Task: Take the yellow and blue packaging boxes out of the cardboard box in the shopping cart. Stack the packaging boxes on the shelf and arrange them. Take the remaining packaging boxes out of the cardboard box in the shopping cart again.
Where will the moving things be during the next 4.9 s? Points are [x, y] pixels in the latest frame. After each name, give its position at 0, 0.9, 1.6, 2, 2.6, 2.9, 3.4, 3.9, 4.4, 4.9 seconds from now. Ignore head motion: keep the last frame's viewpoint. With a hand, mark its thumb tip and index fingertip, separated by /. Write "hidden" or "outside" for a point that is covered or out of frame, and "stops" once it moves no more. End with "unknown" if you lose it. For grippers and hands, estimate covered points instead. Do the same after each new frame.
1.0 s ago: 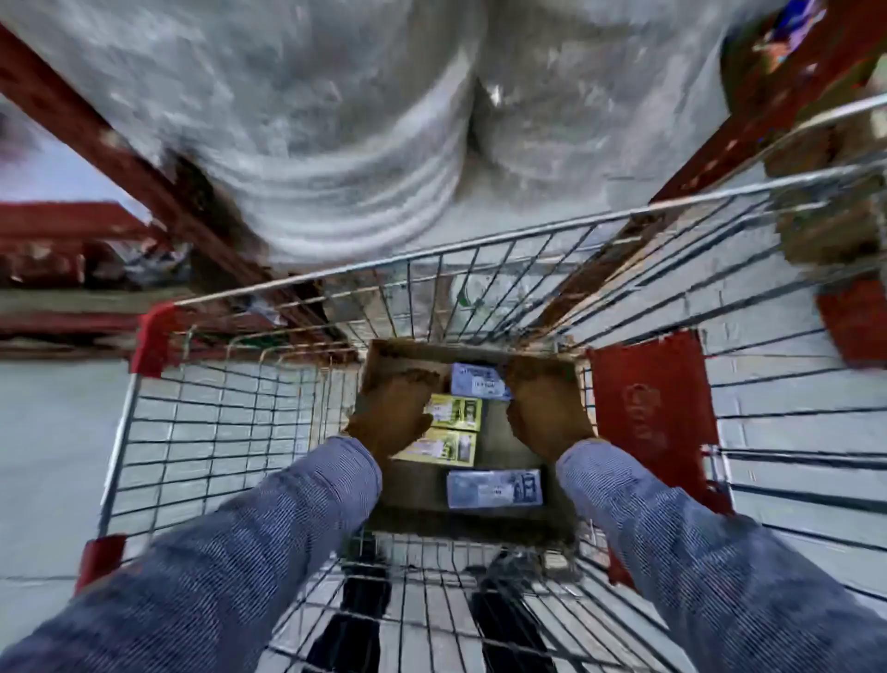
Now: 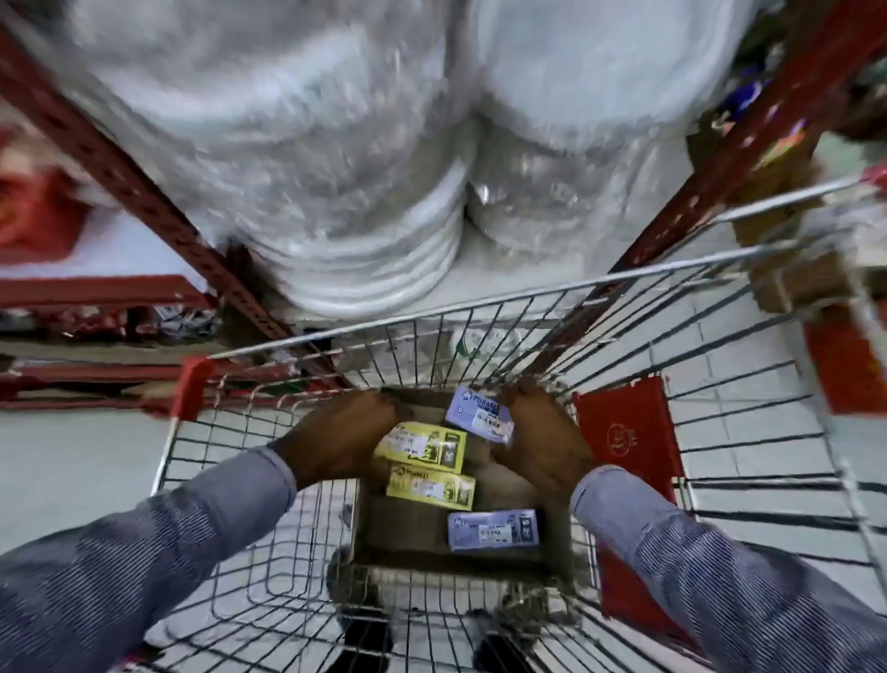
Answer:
yellow packaging box: [431, 487] [431, 487] [431, 487] [431, 487] [431, 487] [431, 487] [431, 487] [444, 488] [427, 437] hidden
blue packaging box: [492, 530] [492, 530] [492, 530] [492, 530] [492, 530] [492, 530] [492, 530] [480, 529] [490, 494] hidden

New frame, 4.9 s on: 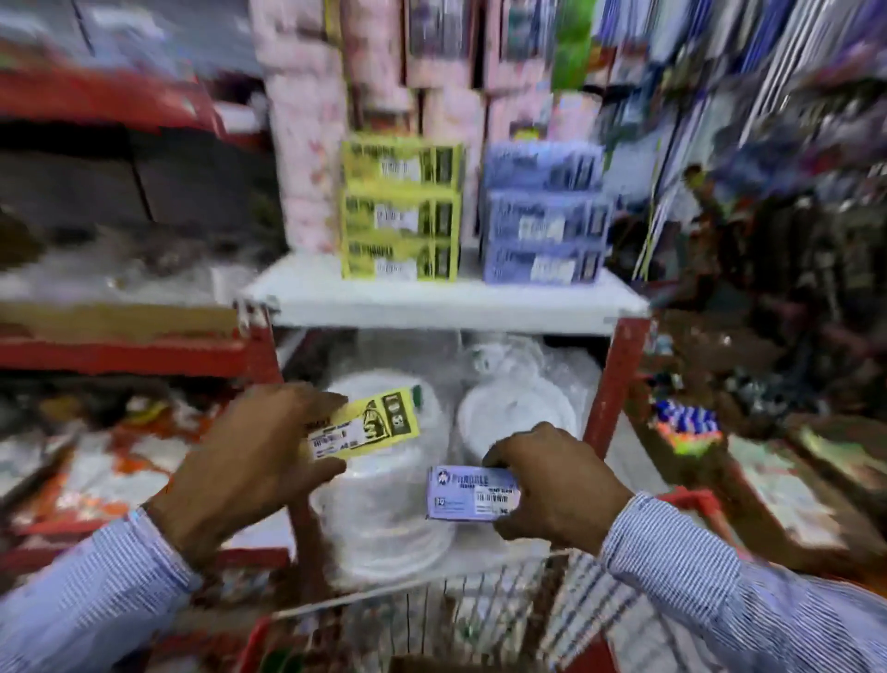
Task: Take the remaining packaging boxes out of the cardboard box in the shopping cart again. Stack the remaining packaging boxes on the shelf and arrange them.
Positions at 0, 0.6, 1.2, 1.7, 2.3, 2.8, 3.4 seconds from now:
yellow packaging box: [363, 426] [383, 161] [402, 168] stops
blue packaging box: [481, 494] [559, 166] [550, 171] [553, 170] [553, 170] [553, 170] [557, 177]
left hand: [347, 468]/[346, 419] [366, 208]/[367, 131] [395, 191]/[407, 139] [377, 201]/[394, 138] [367, 208]/[384, 143] [440, 202]/[467, 113] [500, 218]/[533, 151]
right hand: [495, 524]/[489, 479] [558, 212]/[568, 169] [552, 200]/[555, 163] [442, 201]/[438, 124] [422, 222]/[410, 144] [548, 204]/[527, 114] [579, 195]/[581, 141]

